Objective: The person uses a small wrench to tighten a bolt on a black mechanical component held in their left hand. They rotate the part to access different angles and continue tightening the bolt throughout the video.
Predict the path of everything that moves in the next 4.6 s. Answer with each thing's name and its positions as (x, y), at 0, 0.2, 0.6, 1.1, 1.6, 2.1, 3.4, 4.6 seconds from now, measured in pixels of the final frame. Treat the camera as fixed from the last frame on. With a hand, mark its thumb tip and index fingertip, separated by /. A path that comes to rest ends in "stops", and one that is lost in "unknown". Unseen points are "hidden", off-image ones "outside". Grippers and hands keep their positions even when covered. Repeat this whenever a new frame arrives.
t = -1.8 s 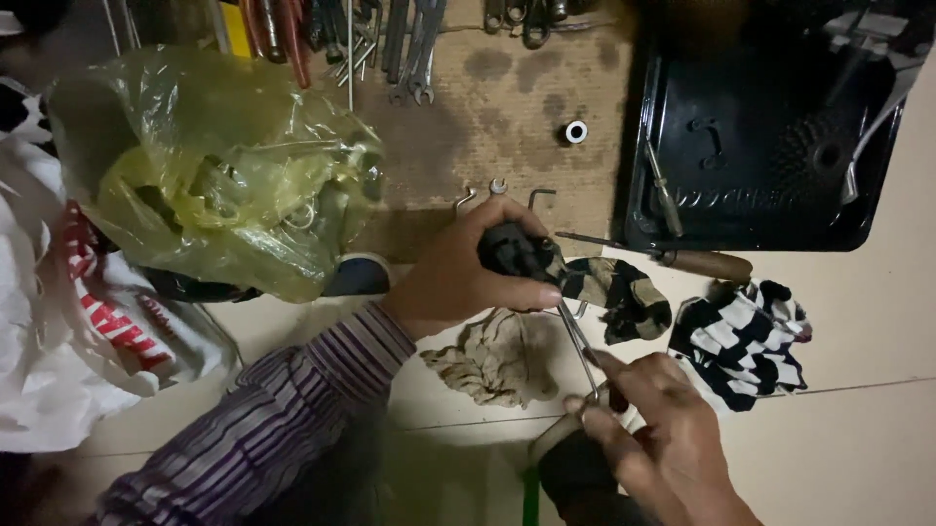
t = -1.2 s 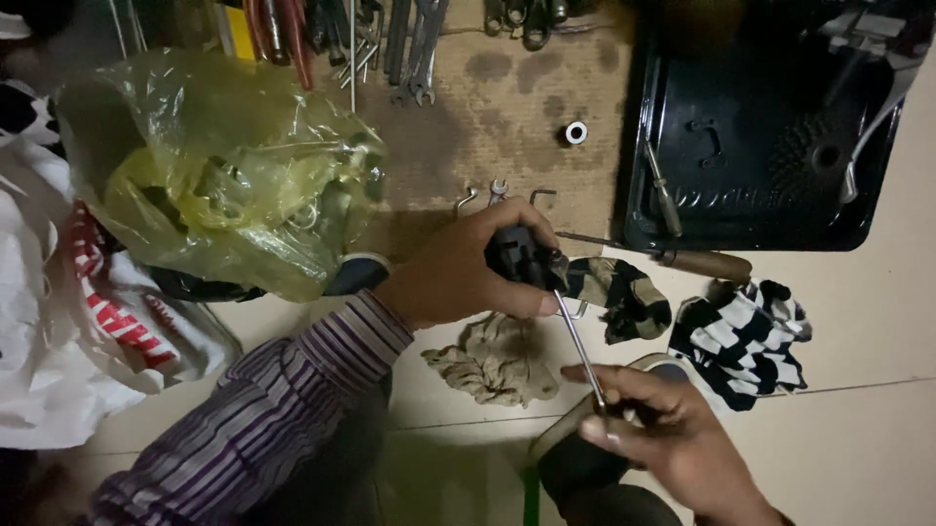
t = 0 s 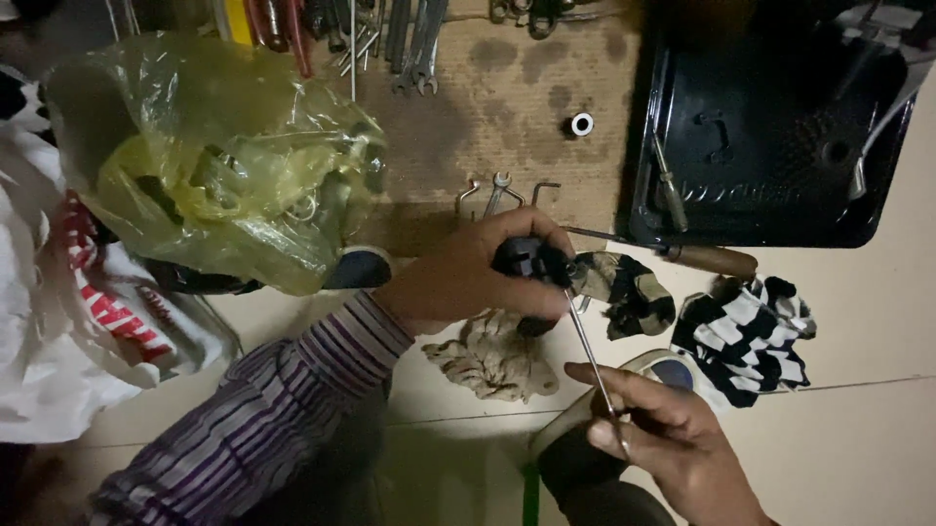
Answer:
black mechanical component: (529, 262) (542, 276) (537, 268) (527, 264) (523, 278) (536, 282) (565, 320) (575, 343)
slim metal tool with ring handles: (594, 368) (596, 378) (590, 383) (576, 381) (572, 373) (577, 386) (597, 370) (593, 382)
small black rag: (535, 321) (537, 310) (540, 311) (527, 305) (509, 309) (518, 328) (556, 347) hidden
left hand: (555, 303)/(568, 262) (545, 268)/(567, 259) (553, 281)/(561, 264) (542, 275)/(550, 264) (530, 280)/(528, 282) (538, 301)/(540, 290) (562, 322)/(595, 300) (591, 365)/(609, 331)
right hand: (595, 435)/(574, 383) (597, 446)/(567, 396) (590, 449)/(575, 427) (572, 445)/(566, 422) (567, 438)/(578, 428) (585, 460)/(575, 382) (606, 390)/(583, 354) (600, 380)/(582, 363)

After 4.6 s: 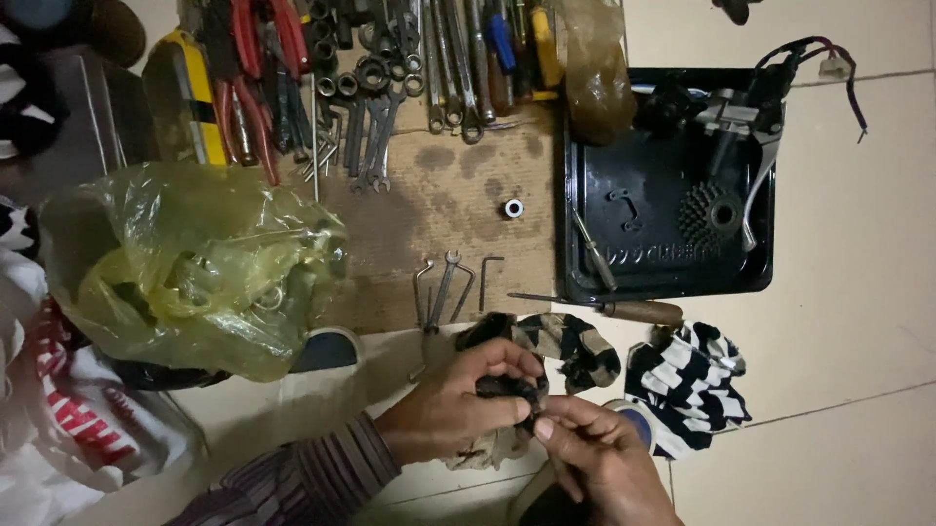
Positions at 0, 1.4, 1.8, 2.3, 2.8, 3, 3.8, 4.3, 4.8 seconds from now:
black mechanical component: (507, 392) (499, 397) (501, 392) (508, 407) (511, 391) (506, 387) (505, 390) (490, 324) (491, 335)
slim metal tool with ring handles: (537, 430) (532, 440) (546, 450) (543, 438) (537, 425) (532, 421) (535, 419) (575, 370) (548, 362)
left hand: (521, 410)/(536, 378) (509, 425)/(526, 407) (512, 412)/(529, 386) (516, 430)/(538, 409) (518, 404)/(530, 385) (516, 406)/(526, 381) (513, 409)/(518, 371) (496, 329)/(515, 306) (498, 371)/(515, 312)
right hand: (542, 427)/(526, 413) (539, 436)/(529, 426) (539, 422)/(526, 406) (553, 445)/(538, 420) (546, 441)/(530, 431) (540, 437)/(527, 429) (544, 429)/(531, 432) (585, 374)/(574, 363) (557, 372)/(546, 355)

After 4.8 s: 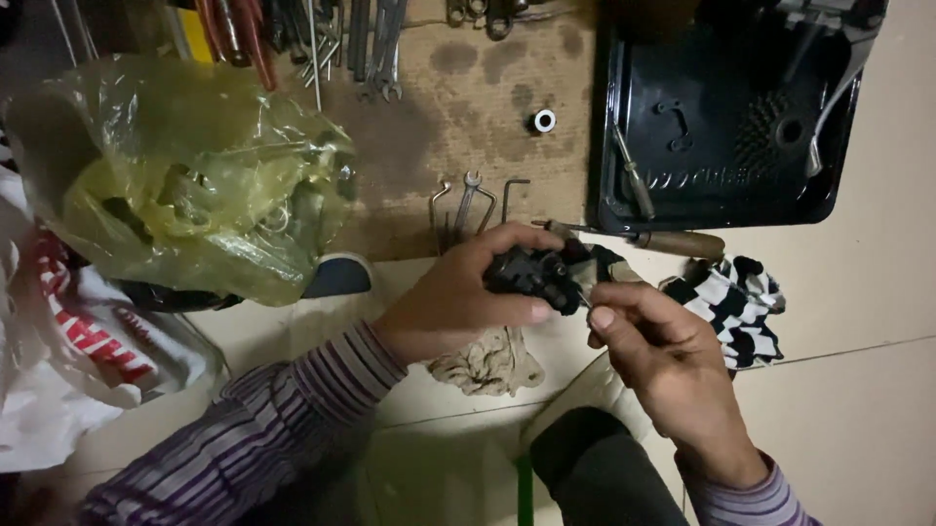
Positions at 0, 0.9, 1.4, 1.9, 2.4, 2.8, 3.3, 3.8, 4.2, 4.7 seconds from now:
black mechanical component: (529, 276) (529, 299) (516, 295) (514, 304) (494, 249) (518, 277) (510, 269) (508, 268) (509, 265) (504, 259)
slim metal tool with ring handles: (589, 307) (572, 321) hidden hidden hidden (570, 301) (573, 306) (567, 313) (580, 317) (589, 347)
left hand: (536, 317)/(559, 251) (541, 350)/(558, 295) (539, 343)/(540, 289) (526, 349)/(541, 291) (524, 293)/(518, 234) (537, 324)/(543, 261) (534, 303)/(540, 259) (534, 299)/(539, 258) (529, 295)/(540, 257) (527, 294)/(534, 246)
right hand: (600, 319)/(588, 299) (574, 330)/(565, 318) (555, 325)/(560, 341) (555, 323)/(561, 330) (612, 314)/(612, 309) (580, 316)/(563, 298) (582, 321)/(565, 286) (574, 322)/(553, 286) (594, 320)/(573, 318) (578, 346)/(568, 332)

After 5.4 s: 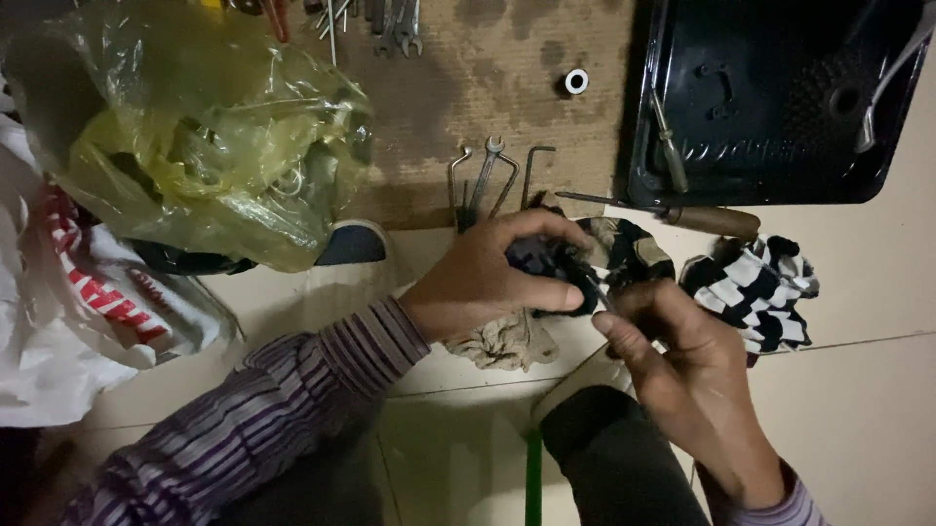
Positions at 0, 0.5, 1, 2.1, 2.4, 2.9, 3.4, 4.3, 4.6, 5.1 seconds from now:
black mechanical component: (547, 262) (553, 271) (549, 278) (536, 271) (532, 261) (536, 269) (504, 233) (538, 263) (539, 272) (551, 262)
slim metal tool with ring handles: (607, 305) (594, 300) (584, 297) (596, 372) (576, 314) (609, 383) (609, 341) (606, 321) (626, 355) (624, 345)
small black rag: hidden hidden hidden hidden hidden (551, 332) (556, 300) (566, 301) (562, 316) (570, 314)
left hand: (571, 305)/(588, 248) (574, 318)/(592, 262) (572, 332)/(583, 280) (568, 318)/(582, 292) (562, 302)/(571, 271) (566, 313)/(580, 281) (500, 237)/(533, 234) (546, 309)/(578, 252) (547, 325)/(578, 267) (563, 297)/(588, 251)
right hand: (603, 330)/(609, 330) (602, 319)/(594, 304) (619, 330)/(599, 301) (613, 401)/(590, 384) (604, 367)/(579, 318) (607, 380)/(579, 296) (609, 377)/(599, 310) (619, 336)/(598, 285) (627, 339)/(585, 305) (611, 326)/(608, 267)

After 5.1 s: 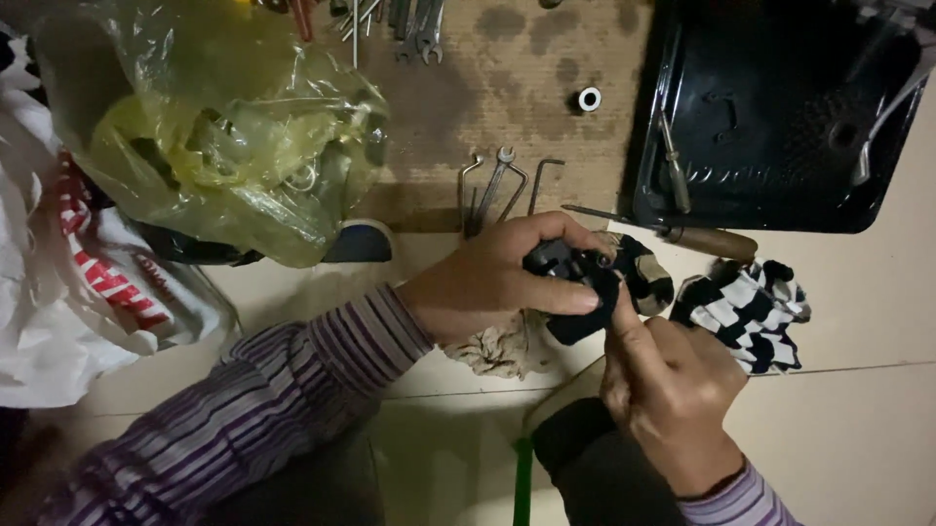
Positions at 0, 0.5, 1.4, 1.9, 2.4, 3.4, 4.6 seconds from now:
black mechanical component: (567, 267) (569, 280) (605, 232) (645, 268) (630, 255) (619, 240) (572, 242)
slim metal tool with ring handles: (629, 352) (627, 344) (696, 337) (703, 332) (668, 338) (685, 337) (631, 345)
small black rag: (581, 319) (592, 324) (677, 241) (698, 220) (653, 292) (650, 289) (590, 268)
left hand: (580, 300)/(602, 259) (568, 332)/(607, 275) (628, 269)/(643, 176) (643, 316)/(673, 208) (642, 313)/(657, 197) (629, 272)/(634, 185) (586, 264)/(601, 258)
right hand: (619, 333)/(620, 275) (643, 356)/(616, 322) (709, 314)/(664, 265) (716, 288)/(680, 239) (677, 349)/(657, 311) (688, 361)/(676, 322) (641, 392)/(637, 384)

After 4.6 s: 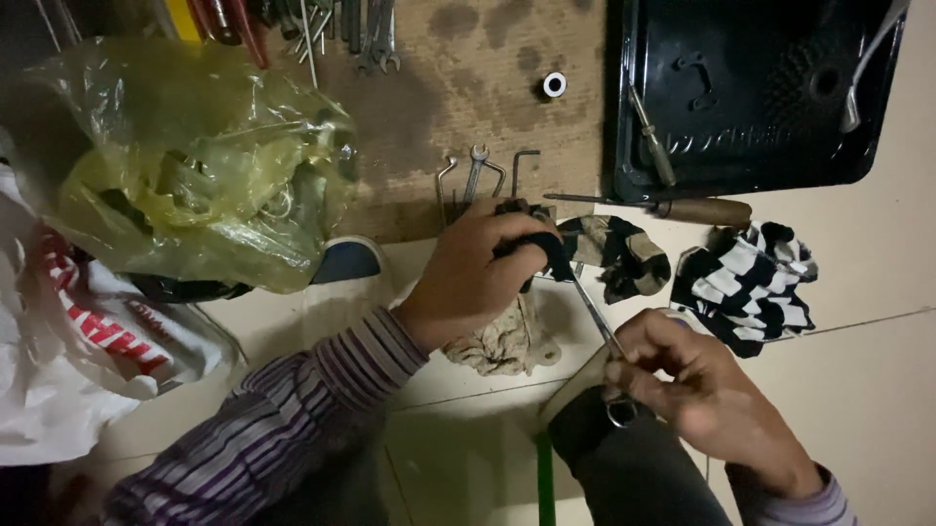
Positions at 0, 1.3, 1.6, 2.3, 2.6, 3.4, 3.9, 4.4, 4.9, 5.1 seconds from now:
black mechanical component: (524, 234) (571, 265) (568, 262) (574, 255) (569, 250) (557, 271) (548, 245) (540, 238) (530, 229) (529, 231)
slim metal tool with ring handles: (603, 330) (593, 305) (595, 317) (584, 318) (584, 297) (588, 339) (581, 300) (571, 286) (598, 277) (593, 288)
left hand: (539, 254)/(557, 246) (569, 287)/(585, 233) (557, 281)/(582, 235) (567, 275)/(587, 219) (563, 267)/(577, 218) (572, 283)/(582, 231) (564, 262)/(571, 206) (564, 259)/(562, 196) (564, 275)/(548, 168) (564, 276)/(546, 168)
right hand: (618, 377)/(612, 369) (629, 360)/(608, 316) (616, 355)/(589, 318) (605, 342)/(573, 315) (611, 350)/(593, 299) (607, 352)/(573, 313) (591, 327)/(571, 294) (589, 324)/(578, 279) (624, 333)/(613, 290) (610, 329)/(599, 288)

